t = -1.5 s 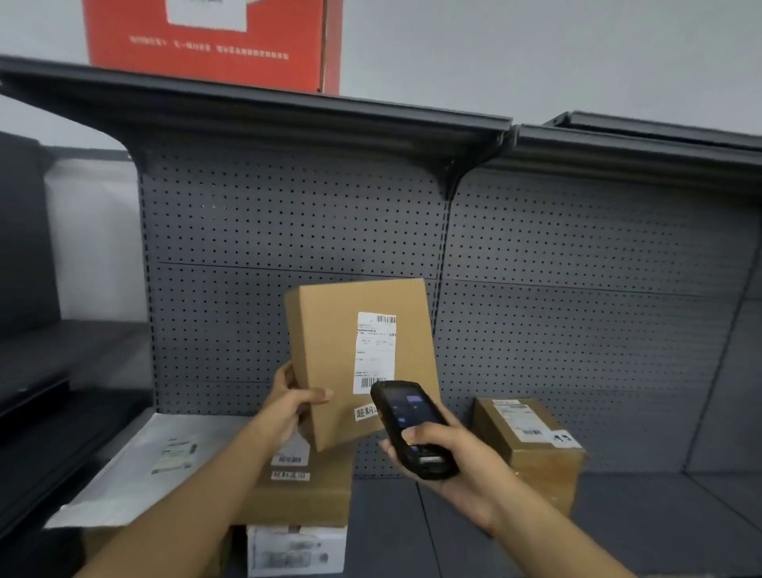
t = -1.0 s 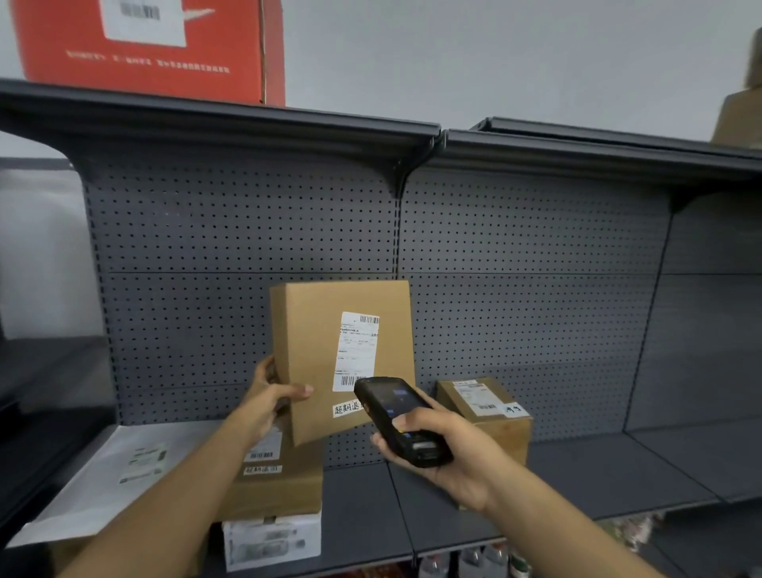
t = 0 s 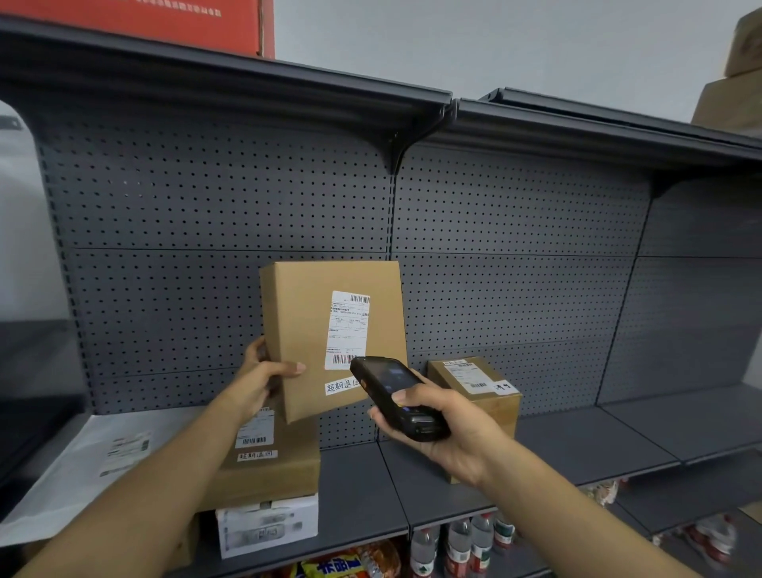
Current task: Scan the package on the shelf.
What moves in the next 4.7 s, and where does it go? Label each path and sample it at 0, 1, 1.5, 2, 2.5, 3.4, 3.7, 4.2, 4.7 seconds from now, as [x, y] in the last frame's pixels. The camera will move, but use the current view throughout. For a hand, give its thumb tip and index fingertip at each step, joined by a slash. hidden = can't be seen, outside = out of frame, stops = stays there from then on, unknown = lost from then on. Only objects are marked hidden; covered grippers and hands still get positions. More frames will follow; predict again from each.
black handheld scanner: [399, 397] [427, 420] [449, 417] [446, 431] [405, 408] [323, 415] [336, 418] [371, 405] [433, 472]
plain brown cardboard box: [336, 338] [370, 379] [390, 417] [398, 444] [393, 473] stops
plain brown cardboard box: [262, 460] [262, 460] [262, 460] [262, 460] [262, 460] [276, 443] [282, 448] [311, 415] [356, 404]
left hand: [304, 373]/[276, 337] [356, 387]/[341, 382] [375, 409]/[373, 414] [379, 439]/[378, 442] [362, 409]/[365, 403] [238, 429]/[222, 431] [251, 433]/[230, 439] [282, 424]/[277, 414] [324, 428]/[292, 382]
right hand: [389, 407]/[391, 390] [409, 431]/[413, 404] [439, 425]/[437, 405] [436, 437]/[436, 423] [395, 416]/[393, 405] [310, 423]/[314, 410] [320, 426]/[328, 415] [358, 418]/[362, 394] [419, 498]/[407, 441]

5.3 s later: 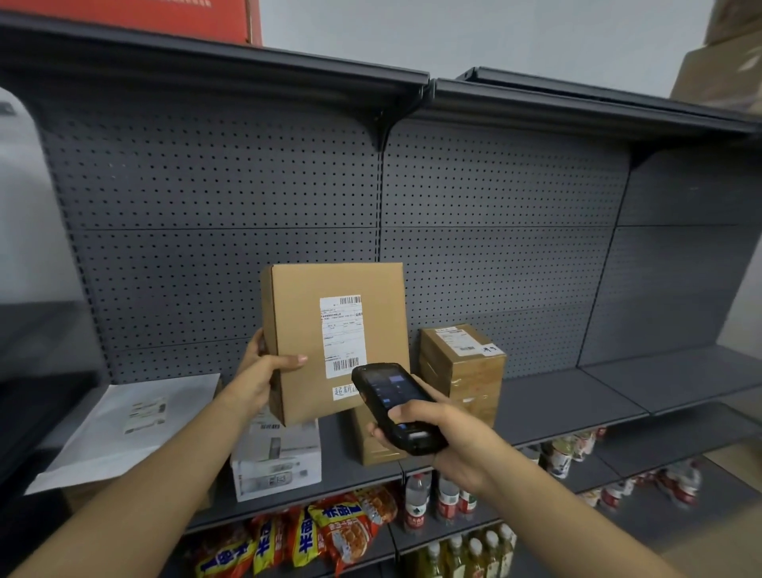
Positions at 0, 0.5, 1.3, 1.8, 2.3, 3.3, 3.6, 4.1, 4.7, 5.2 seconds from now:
black handheld scanner: [399, 408] [389, 408] [443, 379] [440, 381] [430, 385] [315, 414] [320, 416] [336, 391] [424, 363] [472, 382]
plain brown cardboard box: [337, 341] [333, 340] [373, 362] [396, 380] [393, 388] [389, 417] stops
white printed box: [276, 453] [276, 453] [276, 453] [276, 453] [276, 453] [279, 441] [288, 441] [293, 412] [355, 343] [372, 324]
left hand: [306, 363]/[279, 326] [304, 361]/[281, 329] [351, 355]/[349, 359] [375, 373]/[373, 381] [363, 381]/[363, 387] [256, 428]/[260, 431] [262, 425]/[269, 434] [275, 412]/[278, 412] [348, 371]/[308, 335] [367, 370]/[326, 319]
right hand: [386, 426]/[373, 393] [378, 426]/[368, 394] [426, 379]/[438, 366] [430, 385]/[432, 378] [421, 391]/[423, 375] [304, 424]/[306, 414] [310, 424]/[312, 416] [324, 404]/[328, 390] [415, 379]/[401, 342] [464, 395]/[439, 369]

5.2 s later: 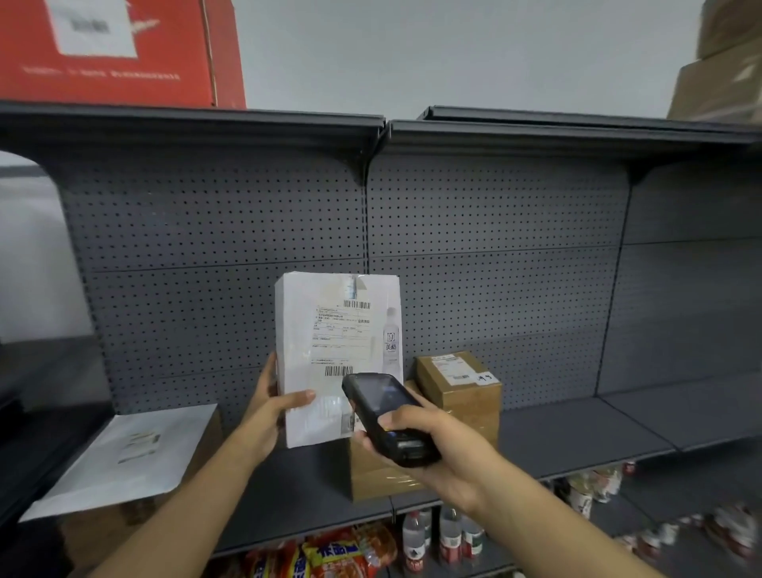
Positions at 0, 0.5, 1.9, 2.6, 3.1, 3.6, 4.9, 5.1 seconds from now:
black handheld scanner: [391, 417] [366, 420] [348, 414] [416, 369] [421, 377] [413, 375] [180, 447] [176, 447]
white printed box: [339, 355] [328, 356] [310, 367] [374, 378] [399, 399] [403, 405] [409, 392] [409, 392]
left hand: [320, 403]/[289, 352] [304, 401]/[274, 355] [278, 393]/[270, 368] [359, 362]/[362, 374] [380, 374]/[379, 385] [365, 376]/[364, 381] [94, 468]/[94, 458] [92, 470]/[91, 458]
right hand: [375, 431]/[363, 403] [348, 431]/[344, 412] [325, 433]/[331, 401] [404, 382]/[411, 353] [407, 385]/[420, 364] [401, 382]/[412, 362] [159, 459]/[179, 437] [153, 458]/[177, 435]

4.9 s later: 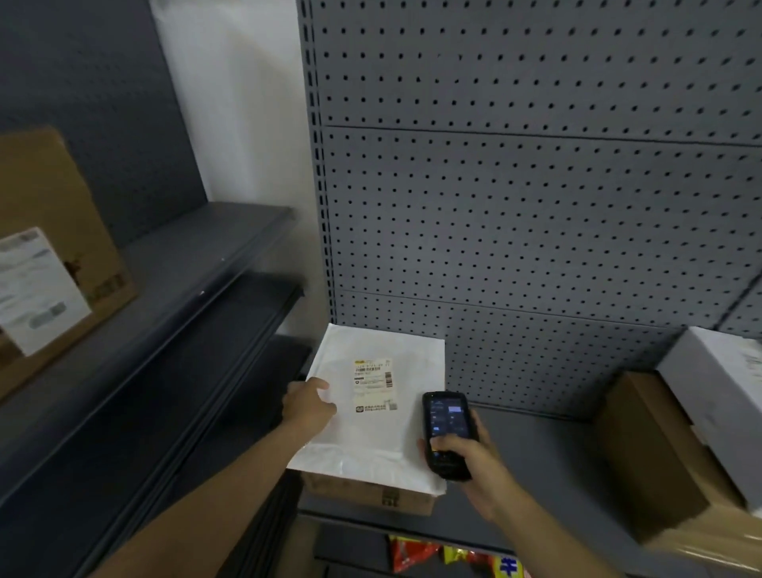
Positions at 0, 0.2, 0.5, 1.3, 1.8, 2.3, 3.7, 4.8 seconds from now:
black handheld scanner: [450, 434] [449, 435] [454, 451] outside hidden hidden outside outside
white padded envelope: [375, 403] [378, 405] [379, 402] [486, 345] [575, 332] [609, 346] [648, 371] [713, 411]
left hand: [331, 406]/[325, 386] [328, 407]/[323, 387] [328, 394]/[313, 375] [493, 390]/[495, 376] [653, 455]/[637, 424] [675, 473]/[696, 469] [687, 442]/[692, 431] outside
right hand: [429, 448]/[440, 409] [427, 451]/[438, 406] [432, 474]/[441, 423] outside/[749, 547] unknown

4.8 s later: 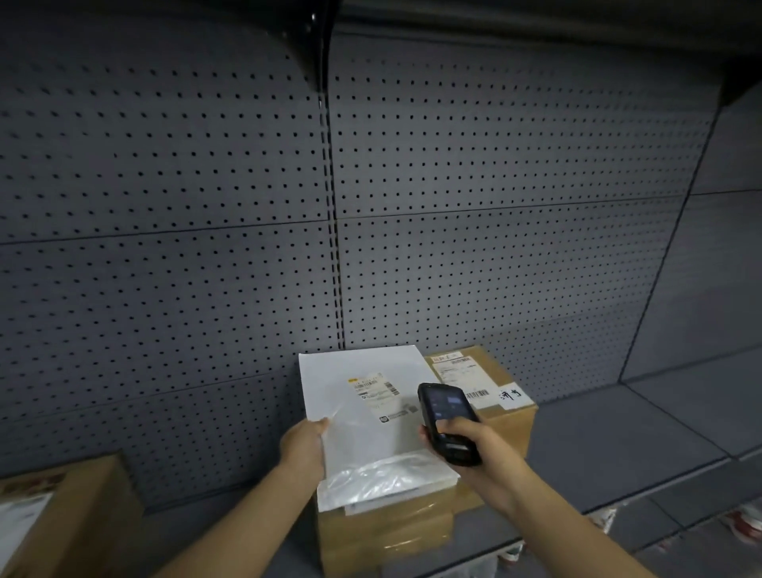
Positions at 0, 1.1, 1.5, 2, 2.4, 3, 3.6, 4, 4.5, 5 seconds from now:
black handheld scanner: [451, 423] [139, 494] [29, 555] [29, 562] [76, 574] outside outside outside outside outside
brown carton with black print: [60, 524] [60, 524] outside [82, 575] [141, 546] [269, 574] outside outside outside outside
left hand: [332, 425]/[337, 422] [1, 534]/[17, 512] outside outside outside outside outside outside outside outside
right hand: [436, 430]/[432, 405] [101, 521]/[134, 473] outside/[19, 545] outside/[39, 537] outside/[100, 533] outside outside outside outside outside

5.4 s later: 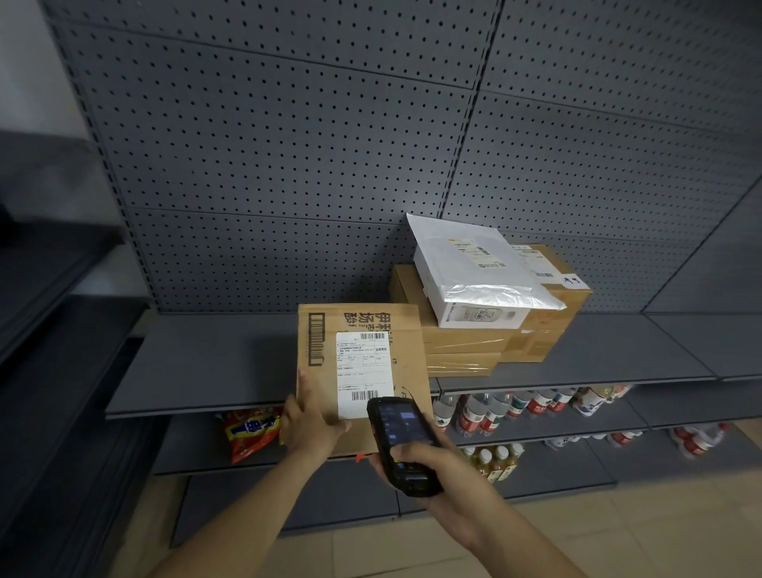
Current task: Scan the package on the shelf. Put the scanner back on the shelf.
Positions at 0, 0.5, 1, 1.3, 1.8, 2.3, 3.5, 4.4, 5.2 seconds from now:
black handheld scanner: [405, 445] [446, 390] [426, 354] [414, 333] [400, 310] [386, 308] [550, 242] outside outside
brown carton with black print: [361, 377] [358, 363] [358, 339] [356, 319] [352, 295] [351, 298] [374, 283] hidden hidden
left hand: [351, 418]/[293, 371] [352, 389]/[295, 345] [347, 358]/[302, 325] [340, 331]/[302, 309] [335, 300]/[306, 288] [332, 305]/[305, 285] [488, 225]/[492, 198] outside outside
right hand: [387, 466]/[381, 423] [430, 400]/[432, 374] [410, 368]/[412, 346] [401, 357]/[401, 329] [386, 323]/[394, 304] [367, 321]/[379, 299] [527, 251]/[545, 228] outside outside

